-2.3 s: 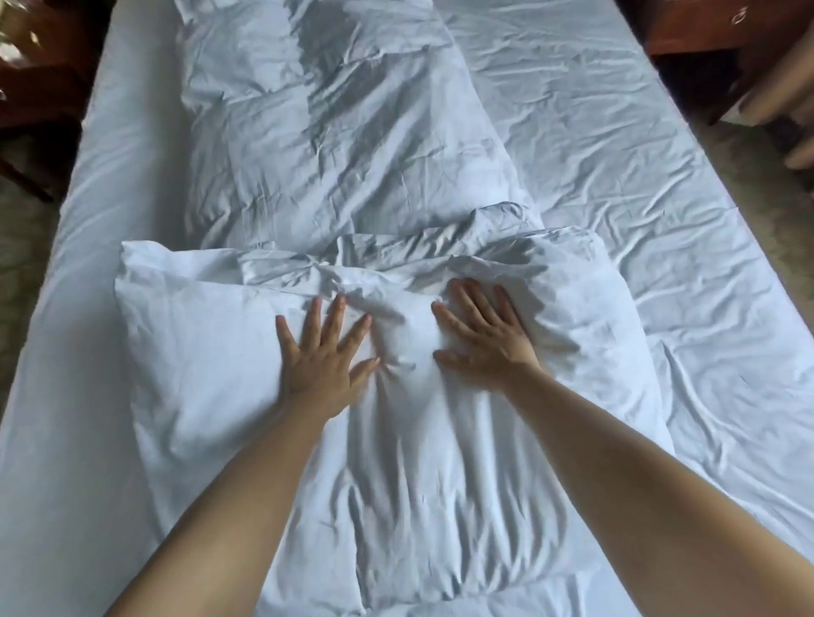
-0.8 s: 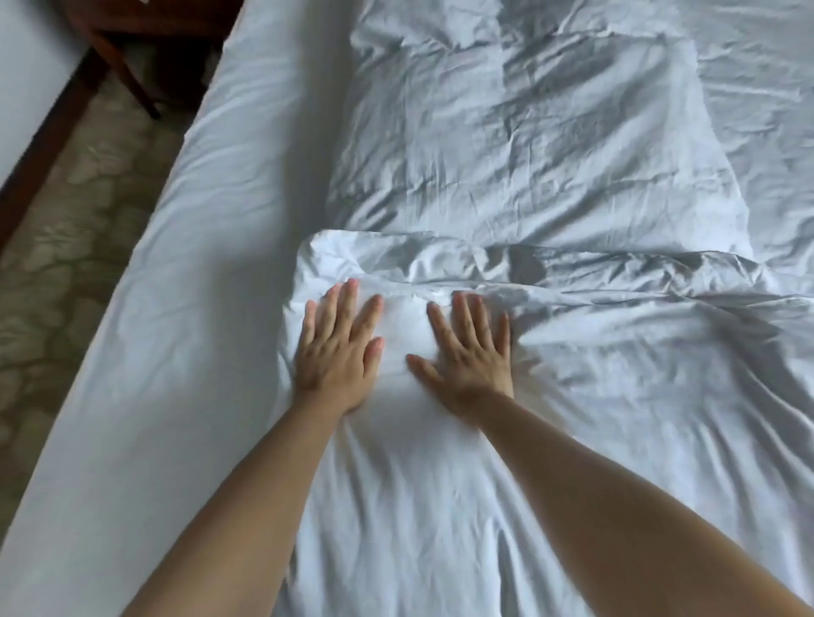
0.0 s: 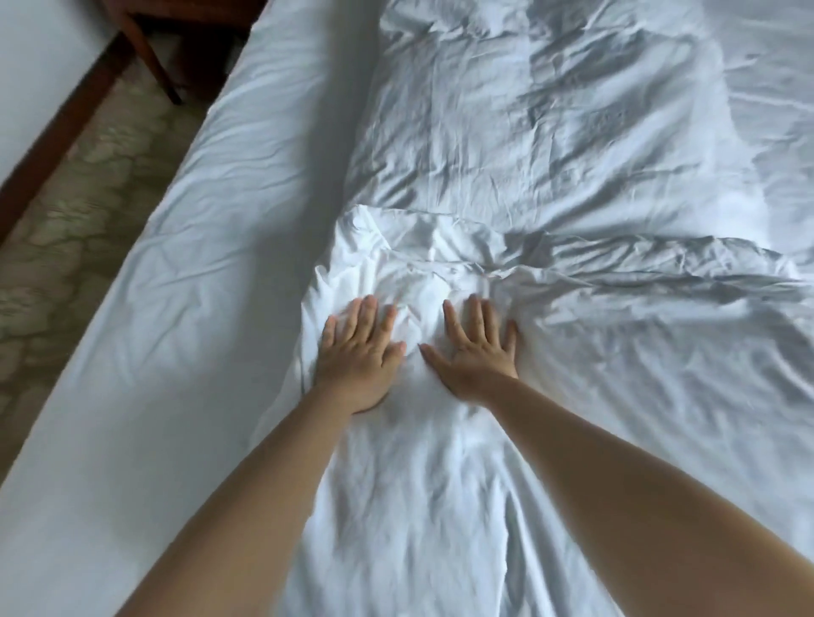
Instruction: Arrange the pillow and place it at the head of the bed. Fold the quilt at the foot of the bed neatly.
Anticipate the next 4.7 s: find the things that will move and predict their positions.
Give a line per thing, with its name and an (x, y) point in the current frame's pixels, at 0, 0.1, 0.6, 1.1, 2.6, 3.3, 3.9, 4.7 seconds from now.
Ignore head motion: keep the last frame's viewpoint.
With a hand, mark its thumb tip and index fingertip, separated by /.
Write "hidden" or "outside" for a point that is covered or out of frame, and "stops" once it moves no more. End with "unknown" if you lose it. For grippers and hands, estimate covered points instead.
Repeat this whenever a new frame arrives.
left hand: (399, 340)/(391, 301) (399, 371)/(387, 332) (384, 534)/(380, 474) (404, 504)/(394, 450) (643, 380)/(640, 331) (623, 424)/(614, 378) outside unknown
right hand: (422, 343)/(448, 300) (418, 380)/(438, 336) (444, 579)/(462, 498) (463, 579)/(479, 500) (688, 387)/(720, 334) (680, 436)/(706, 387) outside unknown

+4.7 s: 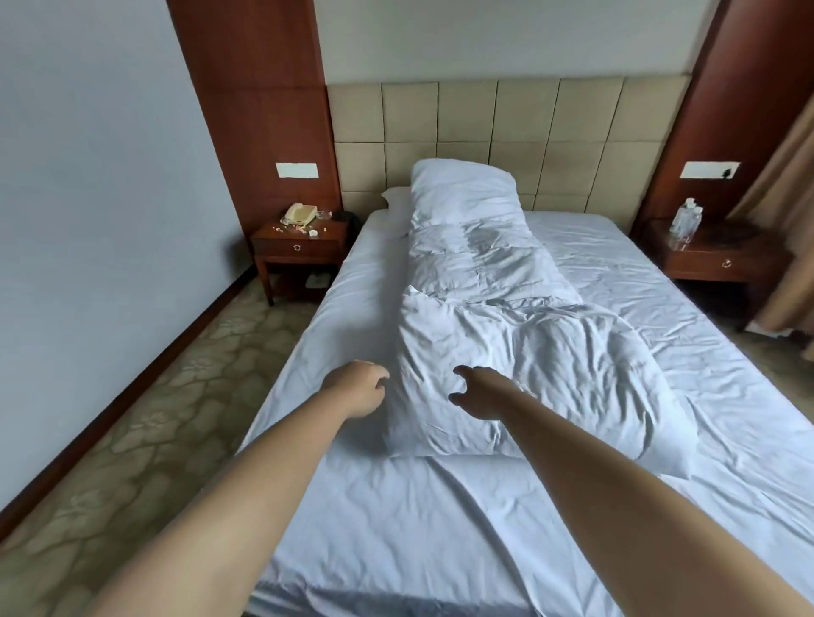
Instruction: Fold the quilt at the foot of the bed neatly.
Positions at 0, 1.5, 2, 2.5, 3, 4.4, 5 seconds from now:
white quilt: (496, 299) (496, 299) (496, 299) (496, 299) (496, 299) (458, 192) (444, 169)
left hand: (382, 381)/(388, 374) (245, 261)/(260, 264) (280, 225)/(296, 227) (324, 191)/(336, 193) (363, 170)/(374, 172) (442, 192)/(446, 189) (423, 175)/(436, 181)
right hand: (451, 394)/(455, 368) (269, 277)/(286, 271) (303, 235)/(316, 230) (346, 198)/(358, 194) (376, 178)/(387, 176) (439, 195)/(445, 199) (441, 167)/(456, 170)

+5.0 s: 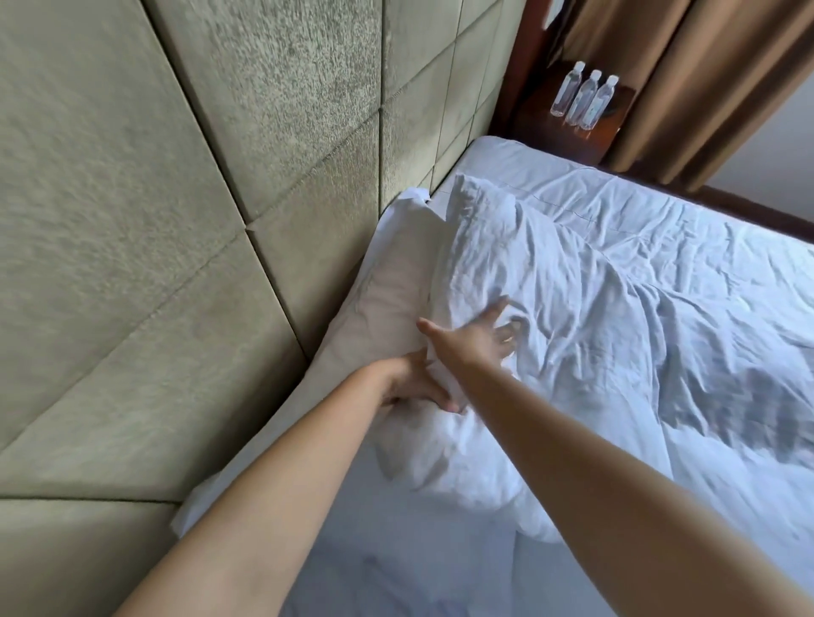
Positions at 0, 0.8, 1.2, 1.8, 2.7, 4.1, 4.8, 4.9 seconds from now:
white quilt: (636, 375) (661, 403) (708, 411) outside outside outside outside outside
left hand: (459, 419)/(462, 372) (470, 379)/(461, 384) (519, 380)/(535, 347) outside outside outside outside outside
right hand: (420, 318)/(507, 299) (524, 394)/(534, 373) (564, 378)/(584, 361) outside outside outside outside outside

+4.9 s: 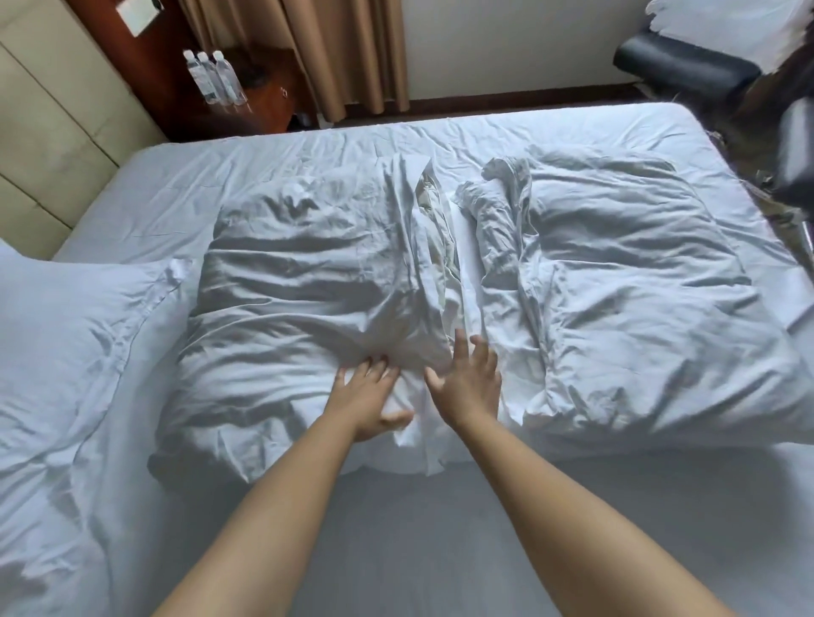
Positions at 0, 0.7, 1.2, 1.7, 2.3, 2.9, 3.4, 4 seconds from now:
white quilt: (464, 312) (473, 308) (477, 307) (474, 315) (468, 308) (468, 308) (472, 305) (488, 309)
left hand: (410, 413)/(395, 359) (361, 446)/(380, 388) (369, 449)/(398, 391) (342, 472)/(375, 415) (270, 466)/(283, 393) (278, 465)/(278, 390) (295, 439)/(287, 377) (270, 478)/(309, 413)
right hand: (427, 365)/(461, 324) (464, 428)/(459, 410) (489, 426)/(477, 429) (463, 441)/(472, 389) (328, 474)/(316, 410) (354, 461)/(343, 402) (375, 392)/(372, 370) (398, 426)/(387, 410)

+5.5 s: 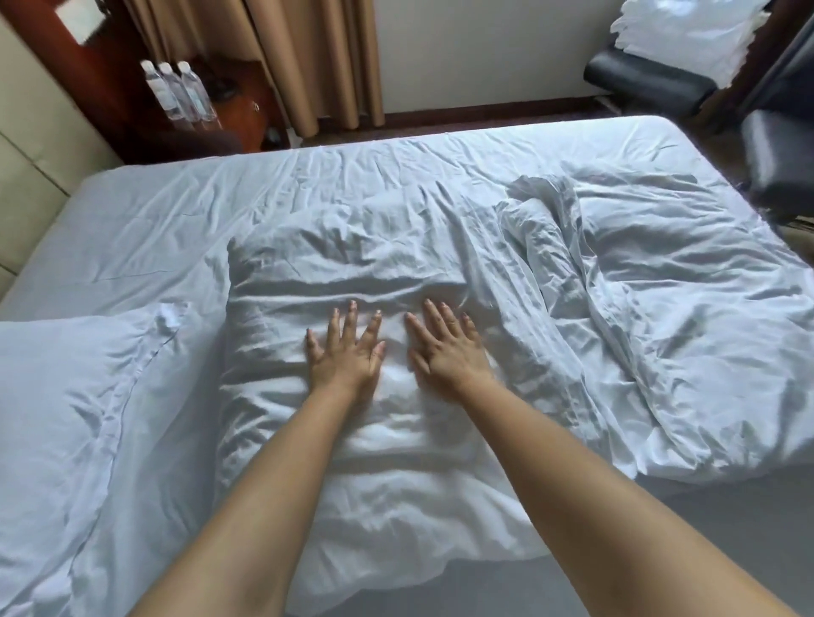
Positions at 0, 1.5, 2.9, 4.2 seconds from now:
left hand: (383, 339)/(377, 308) (370, 289)/(353, 264) (423, 496)/(407, 452) (268, 447)/(211, 452)
right hand: (411, 344)/(408, 306) (406, 278)/(424, 254) (486, 491)/(488, 433) (302, 481)/(323, 424)

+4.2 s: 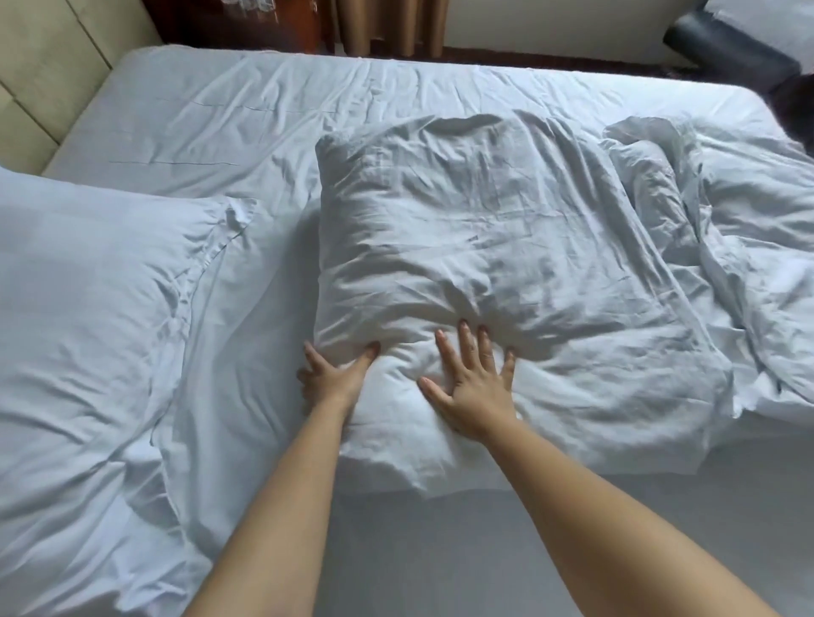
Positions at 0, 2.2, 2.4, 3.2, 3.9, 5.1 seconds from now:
white quilt: (610, 293) (678, 247) (688, 240) (661, 234) (652, 231) (684, 233)
left hand: (375, 344)/(306, 345) outside outside outside outside outside

